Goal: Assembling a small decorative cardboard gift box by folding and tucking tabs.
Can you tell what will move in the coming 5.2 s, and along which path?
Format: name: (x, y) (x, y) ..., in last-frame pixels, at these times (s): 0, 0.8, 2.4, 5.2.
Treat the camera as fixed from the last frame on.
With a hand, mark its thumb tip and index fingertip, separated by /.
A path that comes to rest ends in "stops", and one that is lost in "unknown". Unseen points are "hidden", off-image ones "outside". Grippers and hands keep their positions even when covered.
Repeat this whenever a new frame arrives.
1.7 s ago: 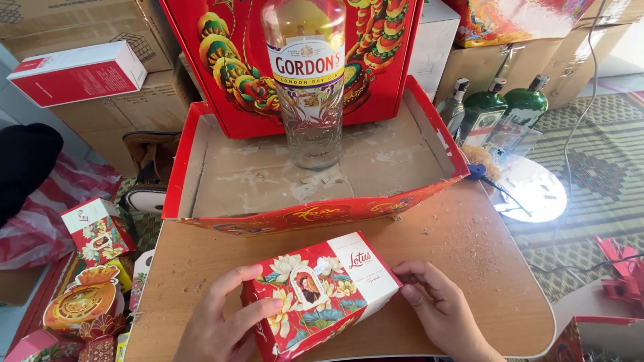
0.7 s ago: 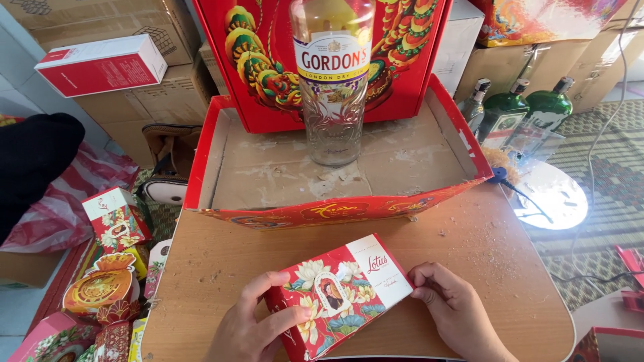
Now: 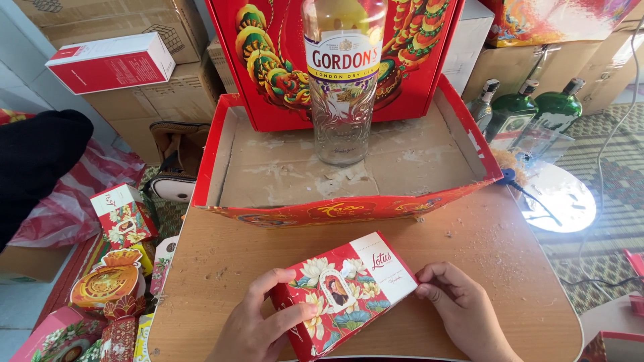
red and white floral Lotus gift box: (343, 294) (343, 294) (342, 289) (344, 274)
left hand: (303, 329)/(313, 311) (297, 323)/(310, 309) (287, 309)/(294, 284) (355, 299)/(346, 284)
right hand: (422, 291)/(419, 286) (424, 286)/(417, 292) (459, 297)/(456, 298) unknown

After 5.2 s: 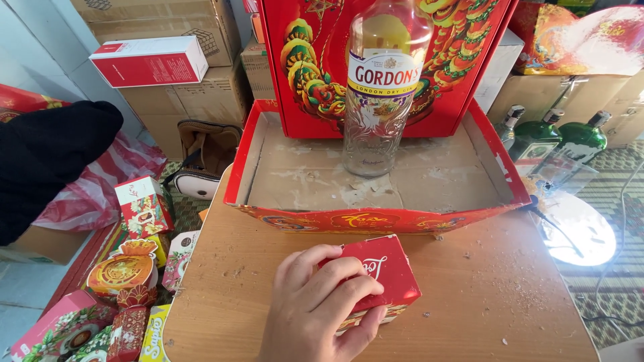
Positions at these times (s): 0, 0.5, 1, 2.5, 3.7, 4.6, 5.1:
red and white floral Lotus gift box: (372, 282) (371, 279) (376, 279) (413, 255) (436, 257) (447, 258) (448, 258)
left hand: (381, 308)/(376, 291) (394, 301)/(379, 288) (394, 303)/(385, 279) (280, 277)/(275, 285) (362, 318)/(363, 321) (273, 276)/(270, 243) (331, 286)/(334, 276)

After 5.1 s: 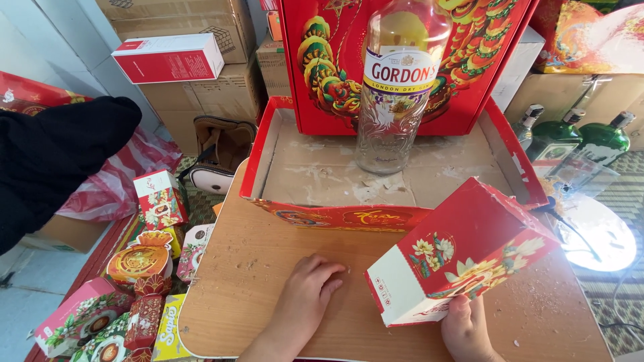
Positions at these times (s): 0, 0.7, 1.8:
left hand: (340, 282)/(344, 272) (315, 260)/(315, 254) (371, 283)/(372, 272)

